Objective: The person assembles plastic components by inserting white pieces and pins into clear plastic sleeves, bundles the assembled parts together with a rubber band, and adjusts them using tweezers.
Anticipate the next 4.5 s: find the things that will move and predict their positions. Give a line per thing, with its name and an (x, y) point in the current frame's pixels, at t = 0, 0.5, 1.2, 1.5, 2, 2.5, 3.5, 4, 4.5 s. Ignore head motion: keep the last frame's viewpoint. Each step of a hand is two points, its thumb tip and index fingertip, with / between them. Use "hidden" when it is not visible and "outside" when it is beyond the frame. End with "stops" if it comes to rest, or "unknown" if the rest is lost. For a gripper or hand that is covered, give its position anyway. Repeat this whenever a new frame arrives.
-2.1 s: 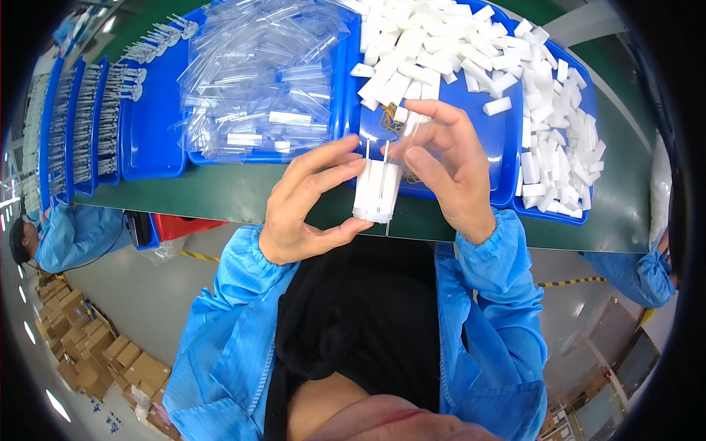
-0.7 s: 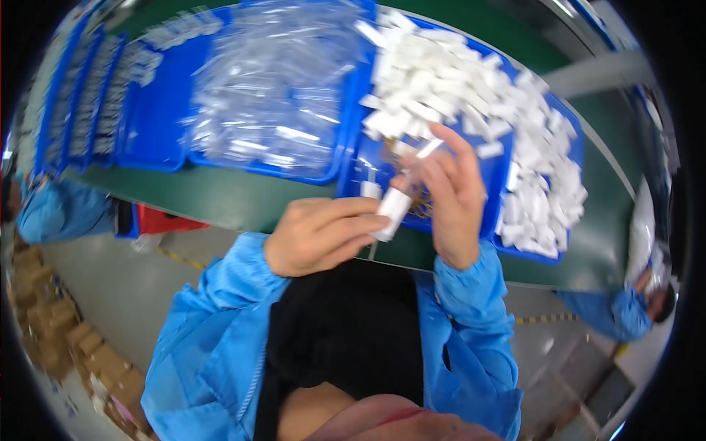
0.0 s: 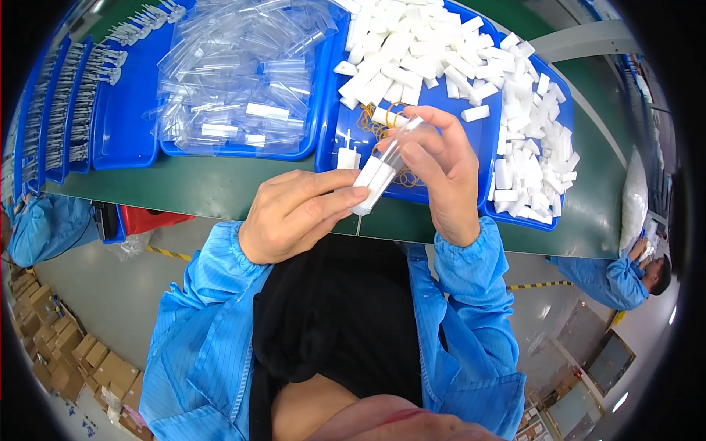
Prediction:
white pinned plastic assembly: (371, 182) (372, 192) (364, 182) (362, 185) (357, 176) (235, 154) (239, 135) (281, 135) (345, 164)
clear plastic sleeve: (399, 141) (393, 158) (383, 177) (374, 187) (366, 186) hidden hidden hidden hidden
clear plastic sleeve: hidden hidden hidden hidden hidden hidden (309, 130) (364, 125) (397, 114)
left hand: (346, 209)/(363, 187) (337, 213)/(364, 193) (340, 214)/(351, 203) (337, 216)/(351, 208) (336, 200)/(329, 175) (239, 179)/(221, 173) (245, 161)/(229, 153) (271, 169)/(269, 154) (320, 200)/(326, 189)
right hand: (405, 144)/(407, 110) (400, 162)/(416, 124) (395, 162)/(402, 137) (390, 173)/(394, 146) (374, 187)/(382, 148) (294, 141)/(277, 105) (319, 127)/(309, 98) (348, 134)/(346, 96) (398, 91)/(388, 71)

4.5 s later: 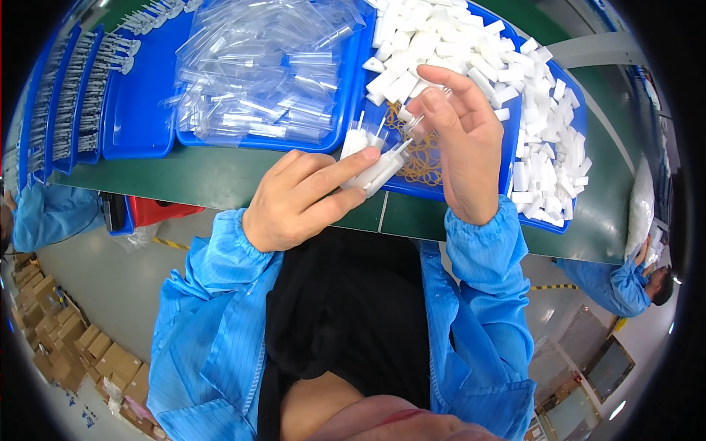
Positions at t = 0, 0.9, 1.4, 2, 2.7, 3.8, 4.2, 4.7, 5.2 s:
white pinned plastic assembly: (372, 161) (385, 174) (391, 177) (389, 188) (385, 182) (377, 187) (321, 162) (274, 148) (347, 173)
clear plastic sleeve: (427, 114) (419, 143) (420, 148) (414, 169) (401, 177) (390, 194) hidden hidden hidden
clear plastic sleeve: hidden hidden hidden hidden hidden hidden hidden (318, 108) (373, 110)
left hand: (344, 196)/(353, 184) (359, 200)/(369, 187) (360, 198)/(390, 176) (358, 207)/(390, 187) (355, 202)/(373, 190) (360, 206)/(367, 165) (315, 195)/(308, 141) (278, 174)/(252, 130) (321, 188)/(334, 145)
right hand: (431, 91)/(418, 70) (414, 124)/(417, 114) (413, 131)/(419, 125) (409, 144)/(415, 135) (401, 150)/(406, 140) (388, 180)/(386, 160) (352, 133)/(348, 107) (324, 122)/(317, 98) (369, 113)/(367, 90)

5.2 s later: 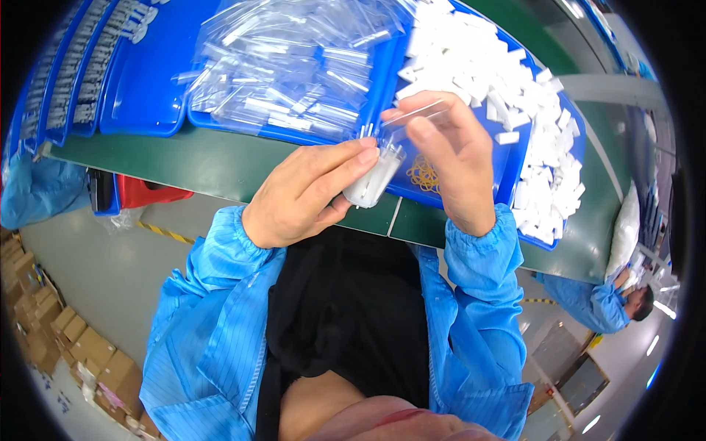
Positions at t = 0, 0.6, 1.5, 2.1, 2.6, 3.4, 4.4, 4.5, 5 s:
white pinned plastic assembly: (373, 176) (400, 182) (406, 168) (414, 181) (413, 182) (412, 192) (412, 199) (408, 199) (416, 180)
clear plastic sleeve: (411, 119) (437, 156) (448, 157) (464, 147) (451, 159) (434, 178) (426, 197) (421, 198) (426, 183)
left hand: (340, 188)/(371, 148) (368, 197)/(386, 176) (380, 189)/(415, 187) (374, 196)/(416, 192) (375, 198)/(415, 190) (371, 207)/(409, 197) (385, 211)/(403, 200) (384, 211)/(402, 200) (389, 201)/(395, 163)
right hand: (410, 122)/(406, 98) (438, 146)/(432, 115) (430, 170)/(448, 114) (471, 134)/(467, 105) (449, 139)/(447, 131) (429, 158)/(428, 155) (423, 168)/(426, 162) (418, 170)/(422, 161) (418, 181)/(428, 166)

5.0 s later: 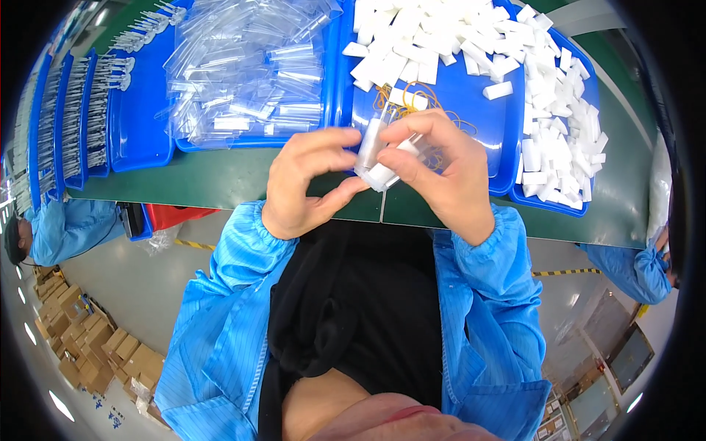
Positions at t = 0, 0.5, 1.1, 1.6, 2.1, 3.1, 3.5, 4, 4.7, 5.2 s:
white pinned plastic assembly: (383, 160) (373, 186) (345, 164) (334, 127) (336, 115) (377, 147) (279, 106) (316, 122) (349, 159) (378, 161)
yellow rubber band: hidden hidden hidden hidden (419, 114) (403, 145) (370, 119) (417, 95) (343, 239) (362, 163)
left hand: (367, 187)/(351, 147) (405, 201)/(411, 183) (377, 181)/(363, 160) (384, 126)/(362, 104) (399, 128)/(372, 111) (412, 189)/(404, 169) (336, 114)/(324, 106) (378, 137)/(341, 91) (366, 156)/(377, 166) (395, 166)/(361, 61)
right hand: (382, 160)/(392, 142) (374, 215)/(372, 151) (426, 99)/(409, 86) (459, 96)/(459, 91) (442, 109)/(445, 110) (395, 177)/(395, 110) (561, 197)/(484, 195) (494, 76)/(494, 55) (370, 273)/(341, 263) (370, 203)/(390, 108)

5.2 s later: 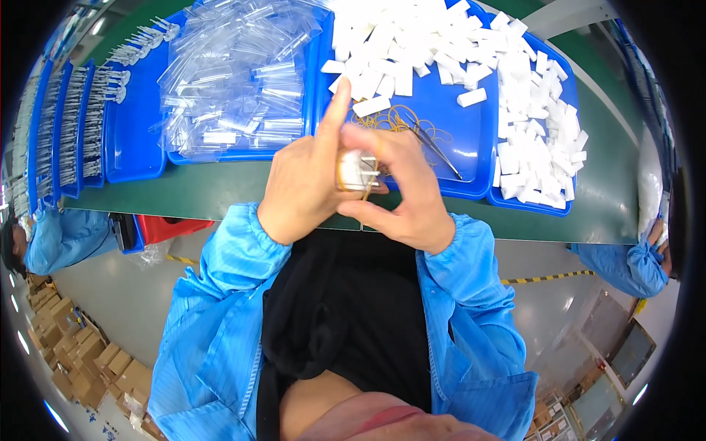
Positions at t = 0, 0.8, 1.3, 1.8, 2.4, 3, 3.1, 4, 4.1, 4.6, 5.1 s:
white pinned plastic assembly: (355, 171) (371, 181) (368, 176) (368, 168) (366, 181) (365, 183) (365, 181) (353, 171) (355, 173) (365, 182) (359, 180)
yellow rubber band: (339, 173) (356, 181) (369, 179) (368, 166) (367, 185) (365, 188) (364, 180) (341, 178) (345, 181) (355, 194) (348, 189)
metal tweezers: (438, 152) (438, 152) (438, 152) (438, 152) (438, 152) (438, 152) (438, 152) (480, 138) (458, 144) (406, 155) (436, 154)
left hand: (373, 176)/(336, 78) (369, 186)/(363, 96) (358, 209)/(350, 126) (365, 215)/(349, 114) (359, 222)/(360, 128) (358, 218)/(377, 128) (361, 223)/(378, 137) (377, 188)/(359, 147) (378, 189)/(359, 149) (375, 194)/(366, 157) (384, 202)/(370, 164)
right hand: (347, 211)/(362, 120) (361, 196)/(365, 158) (380, 212)/(385, 131) (382, 200)/(383, 127) (377, 223)/(382, 143) (379, 220)/(378, 145) (382, 215)/(379, 142) (471, 145)/(477, 133) (460, 141)/(468, 123) (413, 150)/(415, 134) (432, 155)/(454, 131)

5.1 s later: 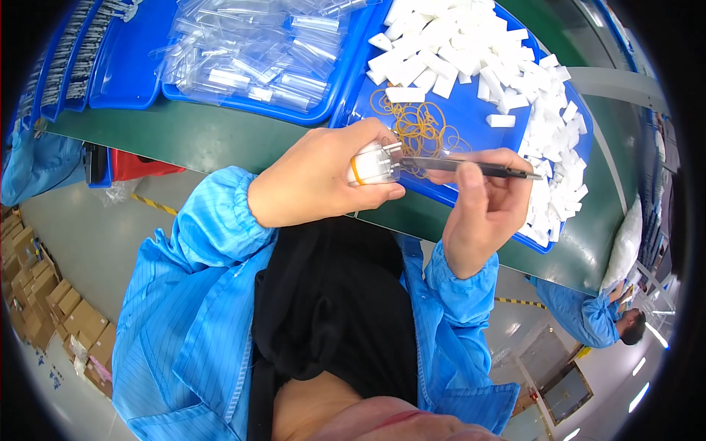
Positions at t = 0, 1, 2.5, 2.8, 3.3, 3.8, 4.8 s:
white pinned plastic assembly: (371, 164) (369, 160) (369, 172) (368, 175) (366, 176) (373, 177) (371, 187)
yellow rubber band: (356, 170) (360, 167) (360, 173) (357, 178) (361, 183) (370, 183) (367, 190)
metal tweezers: (469, 166) (450, 171) (451, 141) (478, 139) (453, 153) (457, 147) (444, 157)
left hand: (391, 195)/(388, 150) (401, 200)/(402, 157) (392, 211)/(397, 176) (393, 204)/(401, 165) (395, 209)/(394, 175) (399, 205)/(403, 178) (389, 214)/(404, 198)
right hand: (460, 164)/(487, 148) (446, 163)/(467, 151) (445, 138)/(458, 118) (486, 133)/(485, 118) (459, 146)/(459, 133) (452, 145)/(463, 133) (452, 144)/(449, 132)

